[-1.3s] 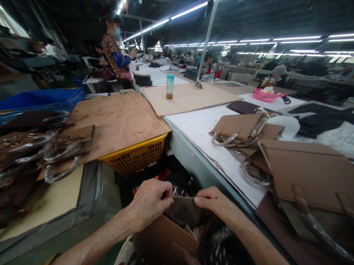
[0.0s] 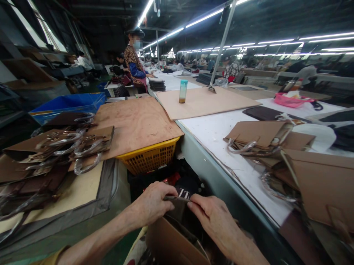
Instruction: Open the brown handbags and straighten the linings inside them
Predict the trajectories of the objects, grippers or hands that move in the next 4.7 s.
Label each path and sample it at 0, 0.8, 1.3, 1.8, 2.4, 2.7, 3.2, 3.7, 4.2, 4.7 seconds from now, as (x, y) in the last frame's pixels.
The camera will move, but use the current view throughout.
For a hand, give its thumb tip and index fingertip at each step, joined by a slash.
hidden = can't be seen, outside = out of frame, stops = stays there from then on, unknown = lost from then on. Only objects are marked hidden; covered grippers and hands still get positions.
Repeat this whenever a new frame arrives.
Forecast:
brown handbag with olive lining: (178, 237) (177, 237) (175, 240) (173, 237) (218, 214) (217, 217) (175, 227) (181, 231) (184, 233) (186, 232)
left hand: (171, 207)/(177, 208) (175, 201)/(177, 209) (170, 203)/(175, 210) (178, 196)/(170, 196) (188, 217)/(177, 181) (190, 213)/(194, 182) (164, 195)/(176, 189) (181, 201)/(186, 204) (184, 204)/(186, 212) (187, 198)/(186, 201)
right hand: (192, 202)/(188, 208) (181, 197)/(180, 207) (182, 201)/(178, 207) (177, 205)/(172, 213) (216, 171)/(218, 177) (217, 176)/(220, 183) (210, 203)/(216, 219) (207, 203)/(210, 220) (208, 206)/(210, 214) (210, 208)/(217, 222)

